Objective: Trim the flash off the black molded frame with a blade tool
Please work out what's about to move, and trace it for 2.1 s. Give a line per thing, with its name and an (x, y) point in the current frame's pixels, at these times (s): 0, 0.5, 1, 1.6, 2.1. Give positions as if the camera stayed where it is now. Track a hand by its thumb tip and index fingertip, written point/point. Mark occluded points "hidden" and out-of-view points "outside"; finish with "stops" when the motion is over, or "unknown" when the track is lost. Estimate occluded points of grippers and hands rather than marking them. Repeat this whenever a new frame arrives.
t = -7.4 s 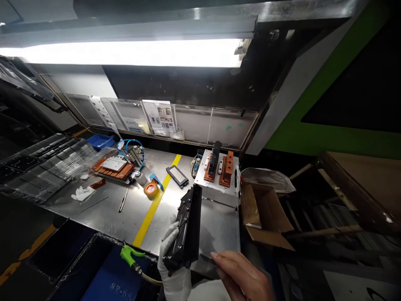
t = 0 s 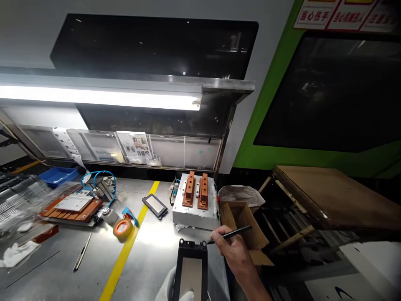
black-handled craft knife: (231, 234) (220, 234) (216, 235) outside outside
right hand: (213, 231)/(214, 243) (203, 234)/(202, 239) (199, 232)/(198, 239) outside outside

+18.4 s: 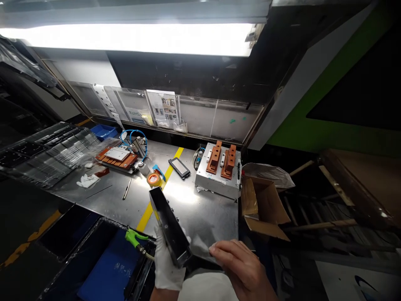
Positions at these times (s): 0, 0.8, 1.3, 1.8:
black molded frame: (169, 226) (172, 229) (174, 232) (184, 245)
silver metal blade tool: (212, 250) (205, 259) (202, 256) (213, 238)
left hand: (162, 227)/(177, 227) (162, 227)/(180, 227) (164, 229)/(180, 229) (169, 235)/(184, 233)
right hand: (223, 260)/(209, 251) (216, 268)/(202, 256) (215, 260)/(200, 252) (220, 245)/(207, 237)

